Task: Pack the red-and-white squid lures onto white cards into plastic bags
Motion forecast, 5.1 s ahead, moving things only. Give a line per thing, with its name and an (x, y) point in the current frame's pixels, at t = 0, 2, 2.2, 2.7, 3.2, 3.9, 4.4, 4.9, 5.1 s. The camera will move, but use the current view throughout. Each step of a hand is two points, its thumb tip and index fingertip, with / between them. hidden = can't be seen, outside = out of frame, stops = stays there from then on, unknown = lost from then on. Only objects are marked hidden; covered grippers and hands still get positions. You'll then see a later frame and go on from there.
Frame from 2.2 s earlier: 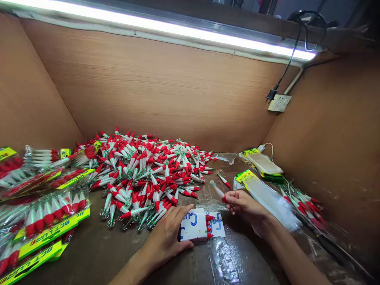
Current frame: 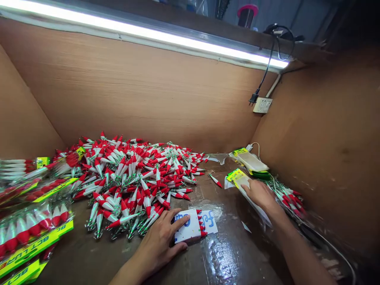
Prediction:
white card sleeve with blue lettering: (195, 224) (195, 224) (195, 224) (195, 224) (195, 224) (190, 228) (207, 228) (224, 220) (225, 229)
clear plastic bag with yellow header: (248, 194) (185, 222) (185, 224) (188, 222) (188, 222) (168, 216) (172, 232) (175, 245) (174, 248)
row of red-and-white squid lures: (201, 223) (201, 223) (201, 223) (201, 223) (201, 223) (203, 223) (204, 222) (218, 216) (219, 227)
left hand: (181, 243)/(190, 217) (180, 221)/(181, 213) (174, 217)/(169, 196) (202, 267)/(207, 238) (188, 220)/(189, 194) (169, 200)/(176, 206) (178, 213)/(181, 215) (181, 226)/(182, 223) (182, 230)/(185, 223)
right hand: (242, 185)/(246, 187) (264, 240)/(271, 276) (221, 248)/(206, 230) outside (210, 206)/(211, 184) (189, 259)/(180, 216) (230, 254)/(214, 256) (236, 235)/(230, 212) (243, 244)/(231, 217)

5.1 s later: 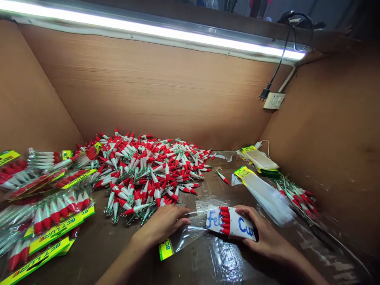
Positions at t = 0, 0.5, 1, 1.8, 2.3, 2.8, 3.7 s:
white card sleeve with blue lettering: (232, 223) (228, 227) (222, 232) (228, 233) (221, 235) (222, 239) (211, 244)
clear plastic bag with yellow header: (183, 236) (178, 240) (171, 252) (178, 249) (176, 251) (178, 242) (178, 256)
row of red-and-white squid lures: (225, 221) (221, 227) (216, 232) (220, 235) (211, 236) (210, 239) (200, 235)
left hand: (190, 221)/(193, 214) (191, 227)/(194, 211) (193, 225)/(199, 215) (196, 230)/(204, 217) (216, 266)/(207, 231) (203, 250)/(206, 255) (217, 269)/(219, 259)
right hand: (249, 238)/(238, 212) (247, 240)/(231, 214) (242, 244)/(225, 217) (248, 247)/(228, 215) (238, 253)/(222, 211) (237, 259)/(223, 216) (225, 269)/(210, 238)

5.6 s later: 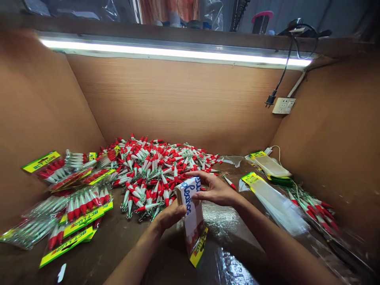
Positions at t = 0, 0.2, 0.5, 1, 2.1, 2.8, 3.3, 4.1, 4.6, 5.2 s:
white card sleeve with blue lettering: (191, 206) (189, 208) (199, 181) (202, 183) (225, 189) stops
clear plastic bag with yellow header: (195, 234) (191, 239) (196, 206) (201, 209) (202, 208) (203, 206) (202, 213) (207, 223) stops
row of red-and-white squid lures: (194, 236) (190, 239) (197, 203) (201, 204) (201, 203) (203, 205) (202, 210) (209, 217) stops
right hand: (195, 199)/(188, 172) (195, 203)/(186, 175) (204, 180)/(203, 165) (206, 175)/(206, 165) (209, 201)/(209, 205) (210, 204)/(211, 207) (216, 192)/(213, 190) (216, 196)/(217, 200) (218, 190)/(220, 199) (218, 192)/(217, 198)

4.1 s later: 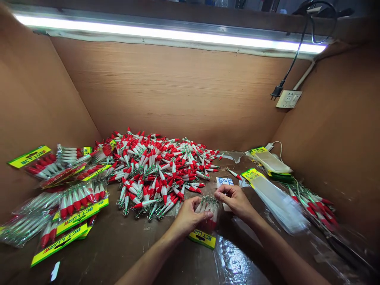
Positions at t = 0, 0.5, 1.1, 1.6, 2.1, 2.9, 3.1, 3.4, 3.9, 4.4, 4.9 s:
clear plastic bag with yellow header: (206, 221) (208, 222) (207, 220) (208, 222) (209, 220) (205, 234) (206, 233) (203, 232) (206, 226) (205, 227) (202, 234)
row of red-and-white squid lures: (208, 215) (210, 215) (210, 213) (211, 216) (211, 214) (206, 229) (206, 228) (204, 228) (207, 220) (206, 223) (203, 228)
left hand: (215, 214)/(211, 206) (209, 205)/(208, 209) (210, 206)/(206, 209) (212, 209)/(209, 207) (214, 215)/(212, 210) (207, 200)/(208, 203) (206, 199)/(207, 199) (211, 215)/(211, 205) (216, 222)/(213, 218) (211, 208)/(211, 202) (206, 202)/(208, 202)
right hand: (215, 193)/(217, 198) (218, 188)/(219, 196) (218, 189)/(217, 195) (215, 193)/(214, 197) (217, 195)/(214, 194) (211, 203)/(210, 198) (211, 202)/(211, 194) (211, 201)/(210, 194) (214, 199)/(212, 191) (214, 201)/(211, 192) (211, 202)/(209, 195)

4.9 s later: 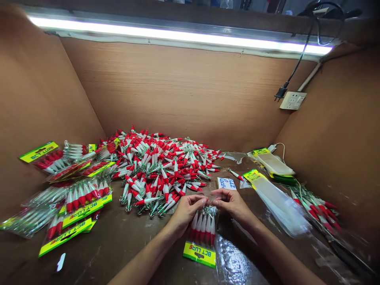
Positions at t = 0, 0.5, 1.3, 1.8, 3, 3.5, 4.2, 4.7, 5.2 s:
clear plastic bag with yellow header: (202, 232) (202, 246) (207, 231) (211, 230) (211, 243) (209, 246) (203, 255) (201, 255) (203, 224)
row of red-and-white squid lures: (203, 226) (204, 240) (207, 225) (210, 225) (210, 239) (209, 240) (204, 247) (202, 249) (203, 220)
left hand: (207, 201)/(209, 201) (209, 204)/(213, 207) (201, 193)/(205, 192) (209, 197)/(208, 193) (205, 211)/(208, 212) (210, 234)/(212, 211) (201, 267)/(210, 225) (201, 231)/(201, 217) (205, 220)/(200, 207)
right hand: (212, 201)/(210, 194) (208, 203)/(202, 198) unknown

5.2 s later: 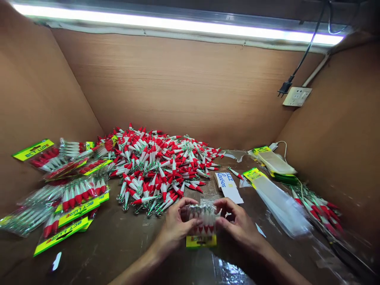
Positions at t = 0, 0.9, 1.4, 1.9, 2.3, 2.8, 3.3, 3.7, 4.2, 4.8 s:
white card sleeve with blue lettering: (229, 188) (229, 188) (225, 186) (233, 180) (205, 211) (202, 213) (200, 215) (201, 216) (200, 217) (200, 219)
clear plastic bag with yellow header: (201, 224) (206, 227) (70, 160) (104, 154) stops
row of red-and-white squid lures: (201, 220) (206, 230) (74, 157) (103, 149) stops
red-and-white squid lure: (236, 173) (236, 173) (236, 173) (236, 173) (235, 172) (226, 179) (207, 223) (208, 227) stops
left hand: (203, 220)/(198, 207) (198, 233)/(208, 230) (67, 161)/(69, 148) (193, 205)/(200, 186) (197, 229)/(200, 194) (196, 236)/(200, 197) (196, 237)/(201, 198) (196, 241)/(200, 199) (195, 244)/(199, 200) (194, 246)/(200, 201)
right hand: (215, 218)/(214, 212) (215, 223)/(206, 213) (226, 201)/(222, 189) (234, 190)/(231, 191) (231, 180)/(232, 179) (232, 184)/(231, 181) (210, 219)/(209, 220) (204, 195)/(201, 196) (187, 151)/(185, 154) (198, 156)/(196, 157)

